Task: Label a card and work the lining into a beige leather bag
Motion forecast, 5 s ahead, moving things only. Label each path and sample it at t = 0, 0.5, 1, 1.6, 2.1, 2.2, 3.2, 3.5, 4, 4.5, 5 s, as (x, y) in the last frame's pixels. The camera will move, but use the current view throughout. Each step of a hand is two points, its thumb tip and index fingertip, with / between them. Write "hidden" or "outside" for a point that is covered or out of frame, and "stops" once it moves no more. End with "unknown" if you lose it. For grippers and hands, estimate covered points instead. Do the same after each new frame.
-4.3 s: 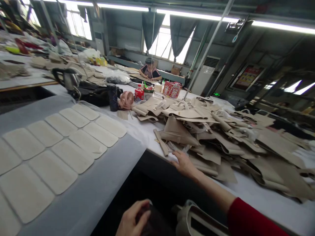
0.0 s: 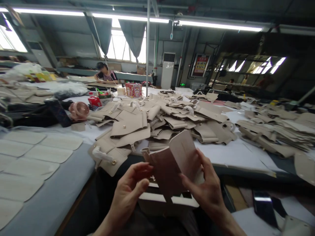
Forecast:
lining pouch with stiff oblong base panel: (176, 165) (165, 172) (161, 180) (162, 186) (160, 184) (160, 183) (167, 185) (170, 186) (171, 185) (171, 185) (170, 182)
beige leather bag with open base: (167, 203) (160, 199) (162, 199) (163, 198) (162, 193) (162, 193) (167, 194) (169, 193) (170, 191) stops
left hand: (146, 178)/(147, 165) (132, 186)/(139, 179) (132, 186)/(140, 178) (131, 186)/(139, 178) (131, 185)/(139, 177) (131, 186)/(139, 178) (133, 186)/(140, 179) (137, 183)/(140, 178) (140, 178)/(140, 188) (140, 177)/(144, 182) (141, 177)/(144, 176)
right hand: (183, 173)/(197, 151) (174, 177)/(180, 159) (168, 188)/(159, 170) (168, 193)/(159, 180) (155, 187)/(156, 185) (151, 187)/(149, 183) (151, 187)/(142, 179) (152, 187)/(144, 181) (151, 186)/(144, 184) (152, 185)/(145, 182) (153, 182)/(146, 179)

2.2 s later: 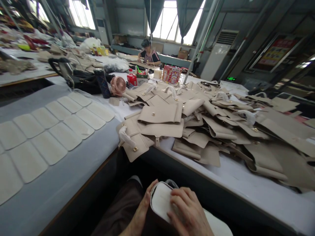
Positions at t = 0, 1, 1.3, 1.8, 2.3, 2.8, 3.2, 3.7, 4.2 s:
lining pouch with stiff oblong base panel: (184, 215) (192, 220) (196, 223) (198, 223) (198, 223) (198, 219) (197, 215) (198, 214) (196, 212)
beige leather bag with open base: (181, 223) (187, 225) (190, 227) (193, 226) (193, 226) (193, 224) (192, 219) stops
left hand: (146, 192)/(156, 183) (148, 190)/(157, 183) (153, 190)/(157, 183) (159, 189)/(156, 200) (160, 188)/(161, 193) (160, 187)/(163, 185) (155, 186)/(161, 181) (155, 185)/(161, 183) (153, 187)/(161, 184)
right hand: (171, 212)/(169, 204) (169, 207)/(161, 191) (170, 208)/(162, 194) (170, 207)/(162, 198) (171, 207)/(163, 196) (174, 204)/(166, 195) (172, 201)/(165, 194) (171, 201)/(164, 192) (163, 204)/(161, 195)

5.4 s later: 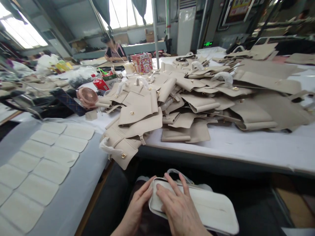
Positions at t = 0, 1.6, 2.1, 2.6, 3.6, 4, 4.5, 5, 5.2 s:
lining pouch with stiff oblong base panel: (194, 206) (201, 207) (196, 207) (192, 207) (189, 209) (187, 207) (185, 199) (204, 213) (206, 213)
beige leather bag with open base: (192, 210) (200, 195) (195, 194) (191, 197) (189, 207) (187, 203) (186, 197) (200, 208) (202, 209)
left hand: (152, 186)/(156, 177) (228, 229)/(235, 222) (221, 229)/(232, 222) (218, 228)/(230, 220) outside/(232, 232) (222, 224)/(235, 226) (227, 220)/(232, 224) (234, 208)/(247, 210) (236, 209)/(246, 215)

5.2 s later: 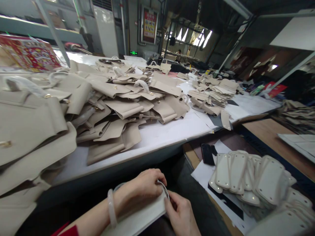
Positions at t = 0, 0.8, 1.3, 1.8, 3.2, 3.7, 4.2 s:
lining pouch with stiff oblong base panel: (140, 215) (141, 209) (142, 211) (136, 209) (130, 214) (128, 218) (125, 225)
beige leather bag with open base: (137, 214) (138, 207) (139, 207) (131, 200) (129, 209) (126, 215) (124, 222)
left hand: (160, 191)/(167, 188) (161, 190)/(165, 189) (160, 194)/(164, 191) (131, 194)/(142, 180) (142, 195)/(152, 184) (144, 205)/(155, 186) (147, 213)/(152, 193)
right hand: (165, 196)/(160, 197) (167, 187)/(160, 195) (163, 189)/(157, 197) (158, 186)/(156, 179) unknown

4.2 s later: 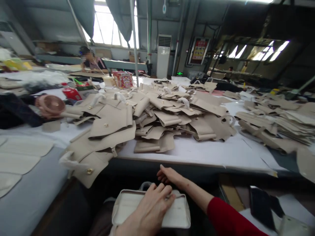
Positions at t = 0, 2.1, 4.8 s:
lining pouch with stiff oblong base panel: (152, 209) (142, 214) (149, 215)
beige leather bag with open base: (152, 206) (144, 217) (151, 206)
left hand: (170, 212)/(177, 198) (133, 188)/(130, 196) (176, 221)/(172, 227)
right hand: (158, 166)/(156, 178) (127, 195)/(123, 188) unknown

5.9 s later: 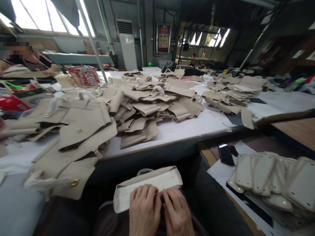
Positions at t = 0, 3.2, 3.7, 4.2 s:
lining pouch with stiff oblong base panel: (148, 189) hidden (165, 175) (166, 173)
beige leather bag with open base: (147, 184) hidden (162, 170) (162, 170)
left hand: (156, 194)/(158, 196) (148, 152)/(151, 154) (190, 157)/(190, 178) (191, 161)/(183, 182)

